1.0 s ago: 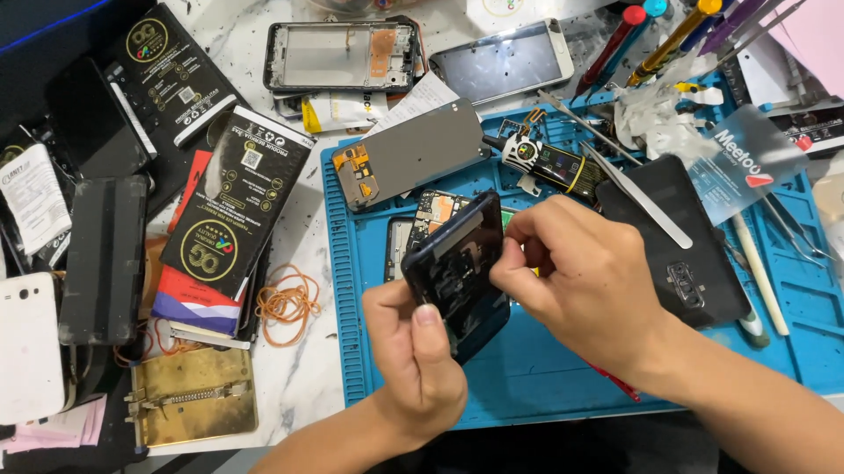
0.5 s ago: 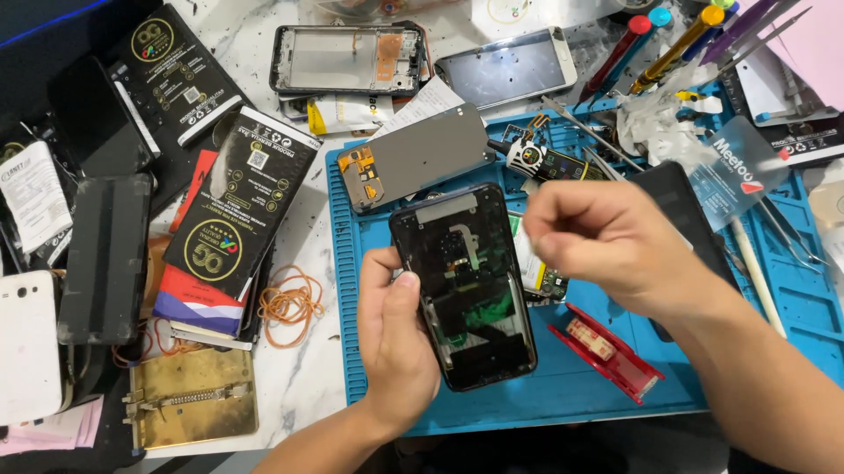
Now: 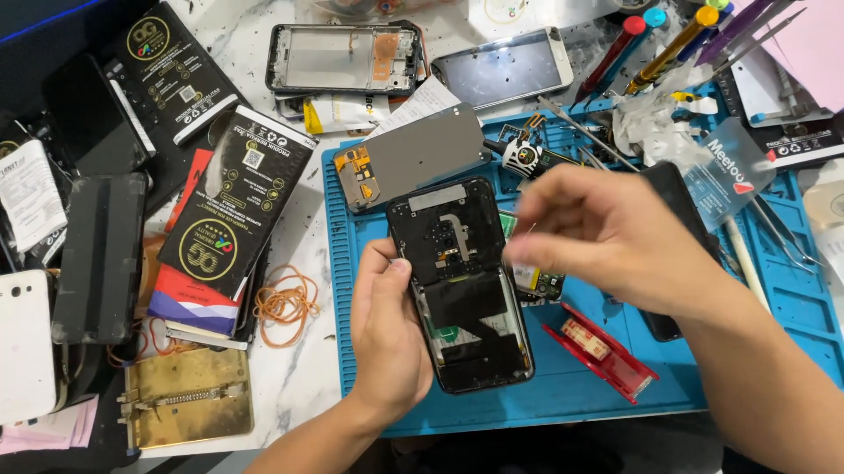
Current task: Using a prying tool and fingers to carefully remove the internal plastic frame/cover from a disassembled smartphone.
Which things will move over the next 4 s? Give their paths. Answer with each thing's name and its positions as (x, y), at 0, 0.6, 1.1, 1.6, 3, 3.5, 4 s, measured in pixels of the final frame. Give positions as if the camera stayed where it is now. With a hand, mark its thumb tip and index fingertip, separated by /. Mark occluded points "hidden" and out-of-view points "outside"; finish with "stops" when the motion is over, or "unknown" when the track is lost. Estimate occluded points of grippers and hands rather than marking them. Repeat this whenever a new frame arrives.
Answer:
black smartphone frame: (462, 286) (499, 256) (504, 262) (495, 255) (448, 240) (460, 237) (453, 229)
left hand: (401, 262)/(412, 257) (424, 270)/(451, 248) (432, 272)/(445, 259) (436, 260)/(441, 246) (431, 245)/(411, 197) (436, 249)/(419, 200) (432, 244)/(426, 199)
right hand: (512, 258)/(515, 232) (523, 205)/(502, 196) (523, 206)/(503, 197) (519, 211)/(502, 196) unknown

